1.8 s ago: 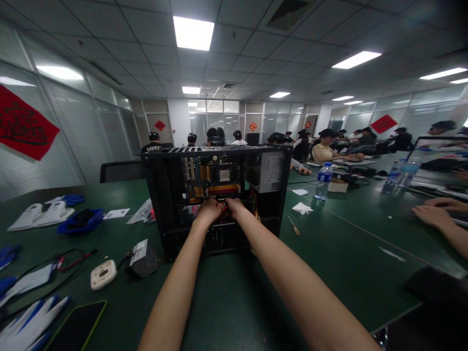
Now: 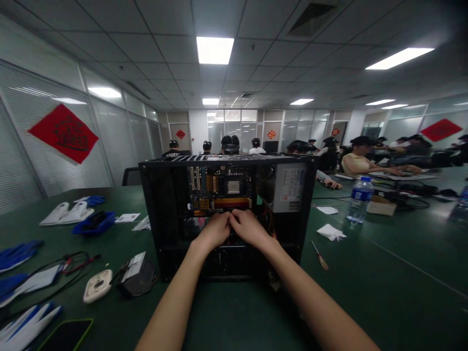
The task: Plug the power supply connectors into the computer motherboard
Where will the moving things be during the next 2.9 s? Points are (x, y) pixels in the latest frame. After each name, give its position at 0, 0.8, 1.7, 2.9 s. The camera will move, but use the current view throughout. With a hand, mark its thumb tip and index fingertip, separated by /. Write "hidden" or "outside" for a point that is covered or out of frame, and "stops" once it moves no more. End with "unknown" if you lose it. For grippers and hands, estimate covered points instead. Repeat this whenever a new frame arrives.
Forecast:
power connector with multicolored wire bundle: (232, 228) (231, 234) (239, 236) (236, 275)
left hand: (226, 224)/(232, 227) (225, 227)/(232, 226) (235, 234)/(230, 235) unknown
right hand: (230, 216)/(232, 225) (228, 217)/(229, 225) (240, 242)/(245, 242) (227, 221)/(230, 233)

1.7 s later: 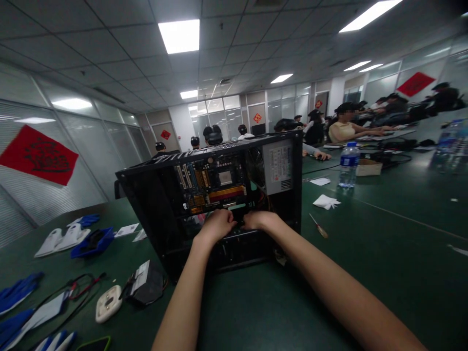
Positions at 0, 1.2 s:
power connector with multicolored wire bundle: (238, 226) (242, 264)
right hand: (242, 230)/(247, 230) (224, 214)/(230, 225)

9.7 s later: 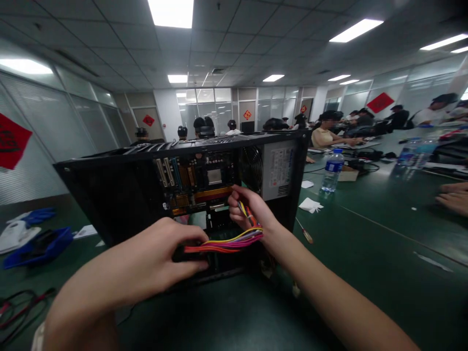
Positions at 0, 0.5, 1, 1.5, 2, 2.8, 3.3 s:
power connector with multicolored wire bundle: (216, 246) (224, 216) (228, 208) (222, 204) (217, 221) stops
left hand: (211, 267)/(215, 247) (215, 222)/(214, 228) (222, 215)/(219, 209) (210, 194)/(210, 190) (213, 218)/(211, 230) (212, 217)/(208, 224) (212, 217)/(208, 225)
right hand: (229, 187)/(235, 200) (221, 210)/(220, 220) (216, 202)/(222, 214) (223, 190)/(222, 194) (217, 205)/(226, 214) (223, 207)/(230, 216) (221, 207)/(229, 216)

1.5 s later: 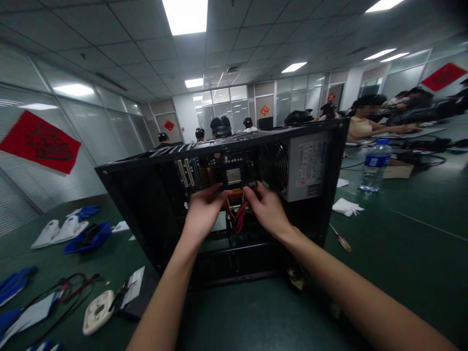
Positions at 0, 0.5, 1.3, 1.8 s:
power connector with multicolored wire bundle: (242, 204) (238, 221) stops
left hand: (230, 193)/(229, 189) (233, 218)/(231, 230) (232, 217)/(228, 224) (232, 217)/(228, 224)
right hand: (243, 189)/(242, 194) (237, 204)/(246, 214) (243, 207)/(251, 216) (241, 207)/(249, 216)

